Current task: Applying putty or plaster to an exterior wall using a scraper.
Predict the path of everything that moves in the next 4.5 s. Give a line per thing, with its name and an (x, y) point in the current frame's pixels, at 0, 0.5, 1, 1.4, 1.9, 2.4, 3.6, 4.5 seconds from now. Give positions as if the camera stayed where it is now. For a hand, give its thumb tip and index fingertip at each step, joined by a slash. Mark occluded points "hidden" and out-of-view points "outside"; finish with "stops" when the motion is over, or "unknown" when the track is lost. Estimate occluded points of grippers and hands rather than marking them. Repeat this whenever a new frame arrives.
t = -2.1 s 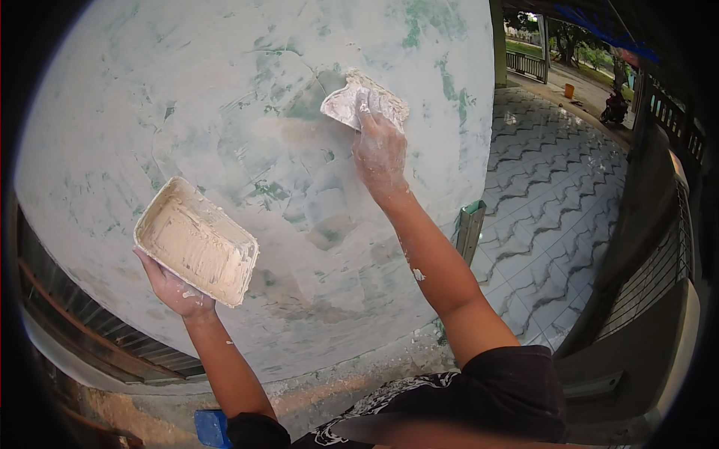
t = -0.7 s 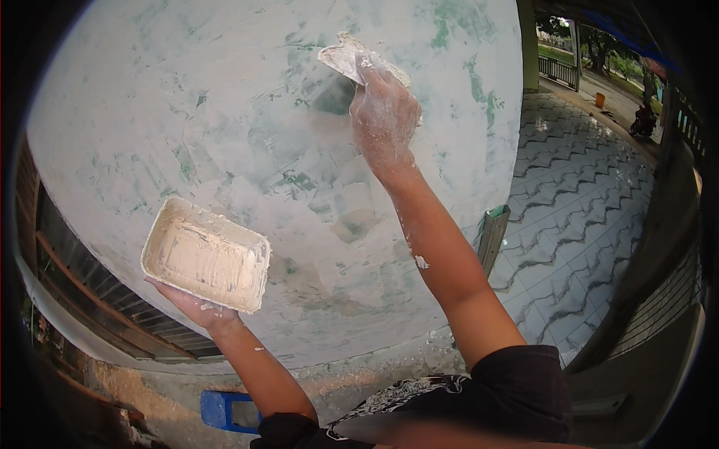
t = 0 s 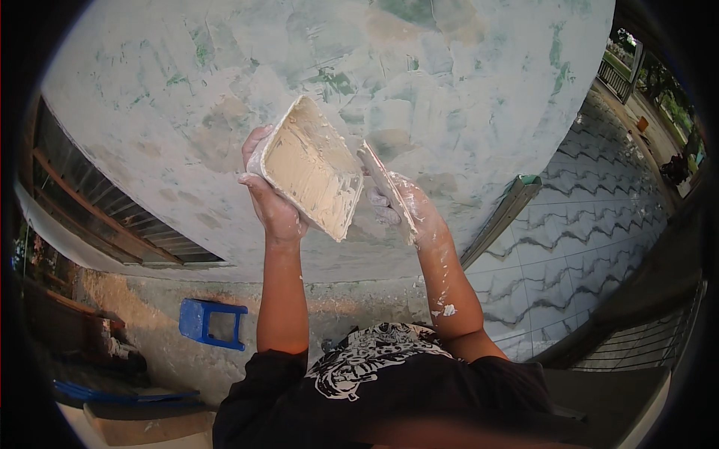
rectangular plastic putty tub: (308, 167) (392, 191) (368, 191) (347, 178) (358, 156) (356, 156) (383, 187) (422, 238)
putty-covered wide scraper: (388, 191) (425, 200) (451, 181) (444, 178) (419, 195) (462, 206) (468, 193) (471, 206)
left hand: (233, 178)/(266, 127) (345, 192)/(375, 147) (300, 168)/(344, 141) (277, 162)/(320, 137) (290, 122)/(336, 106) (274, 139)/(323, 106) (335, 153)/(373, 143) (400, 180)/(428, 190)
right hand: (383, 174)/(367, 172) (422, 173)/(408, 165) (471, 172)/(470, 168) (456, 186)/(466, 176) (417, 213)/(415, 188) (474, 199)/(473, 187) (480, 195)/(475, 193) (459, 225)/(463, 207)

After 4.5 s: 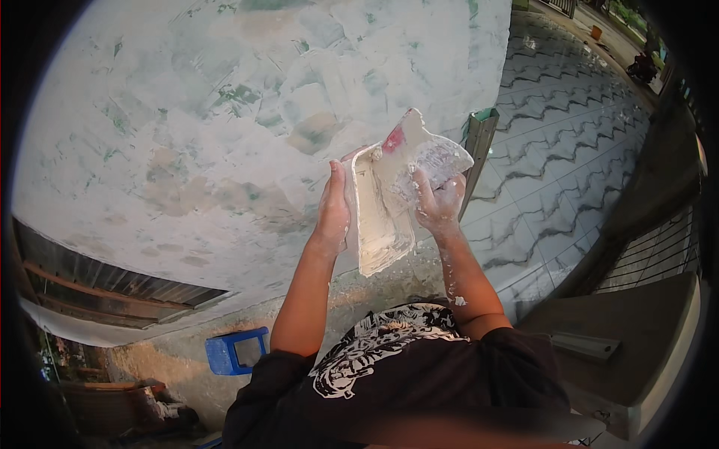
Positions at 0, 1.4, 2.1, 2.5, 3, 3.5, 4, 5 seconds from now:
rectangular plastic putty tub: (376, 210) (305, 180) (331, 151) (297, 118) (312, 120) (337, 130) (353, 118) (352, 106)
putty-covered wide scraper: (418, 161) (505, 14) (513, 7) outside (419, 69) (447, 28) (449, 30) (494, 26)
left hand: (330, 161)/(369, 159) (231, 160)/(278, 137) (266, 131)/(311, 109) (229, 109)/(281, 80) (236, 121)/(278, 92) (264, 129)/(292, 103) (278, 110)/(307, 86) (275, 95)/(307, 71)
right hand: (413, 184)/(409, 164) (497, 22)/(495, 19) (512, 10)/(516, 12) (424, 12)/(430, 13) (434, 90)/(418, 54) (456, 53)/(441, 21) (449, 61)/(446, 24) (493, 47)/(495, 22)

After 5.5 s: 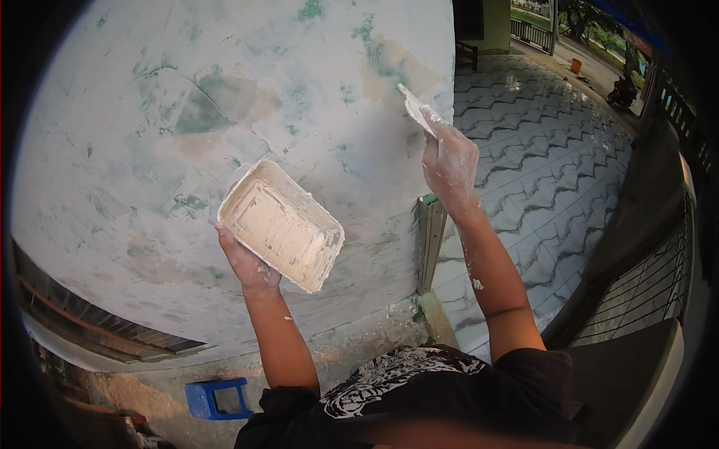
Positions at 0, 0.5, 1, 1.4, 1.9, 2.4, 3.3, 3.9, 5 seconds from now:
rectangular plastic putty tub: (281, 226) (271, 244) (279, 240) (275, 248) (232, 267) (232, 279) (229, 296) (231, 310) (247, 290)
putty-covered wide scraper: (419, 110) (379, 192) (358, 191) (438, 131) (357, 175) (370, 180) (257, 260) (238, 286) (256, 276)
left hand: (211, 224)/(242, 190) (207, 245)/(234, 215) (213, 237)/(241, 209) (209, 248)/(237, 218) (172, 281)/(194, 245) (178, 288)/(198, 258) (181, 304)/(205, 260) (186, 322)/(209, 268) (206, 289)/(230, 252)
right hand: (433, 132)/(427, 109) (387, 208)/(371, 182) (356, 214)/(351, 189) (432, 150)/(438, 128) (353, 207)/(346, 174) (371, 204)/(372, 179) (264, 261)/(269, 245) (242, 296)/(244, 285) (250, 273)/(254, 260)

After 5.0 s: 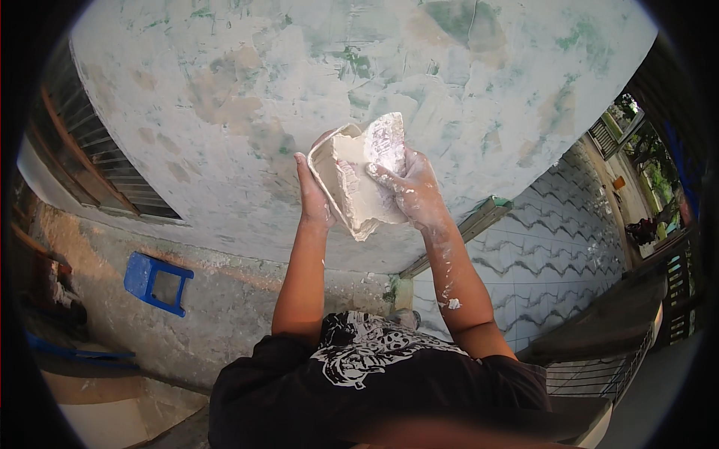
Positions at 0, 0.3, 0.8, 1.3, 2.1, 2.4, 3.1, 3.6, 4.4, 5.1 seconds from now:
rectangular plastic putty tub: (336, 180) (368, 176) (371, 167) (430, 125) (448, 94) (442, 97) (462, 69) (469, 63) (489, 55) (442, 20)
putty-covered wide scraper: (372, 171) (426, 164) (458, 165) (590, 106) (609, 23) (533, 59) (534, 89) (533, 66) (633, 86) (563, 54)
left hand: (294, 152)/(337, 134) (328, 160)/(346, 135) (364, 144)/(349, 130) (426, 135)/(376, 71) (440, 99)/(382, 47) (419, 100)/(378, 54) (437, 63)/(388, 15) (442, 48)/(393, 3) (483, 52)/outside (385, 1)/outside
right hand: (375, 164)/(374, 156) (430, 162)/(426, 160) (469, 167)/(464, 154) (581, 110)/(580, 105) (611, 34)/(610, 26) (542, 81)/(541, 57) (541, 111)/(541, 87) (548, 88)/(548, 65) (629, 95)/(625, 93) (558, 70)/(564, 46)

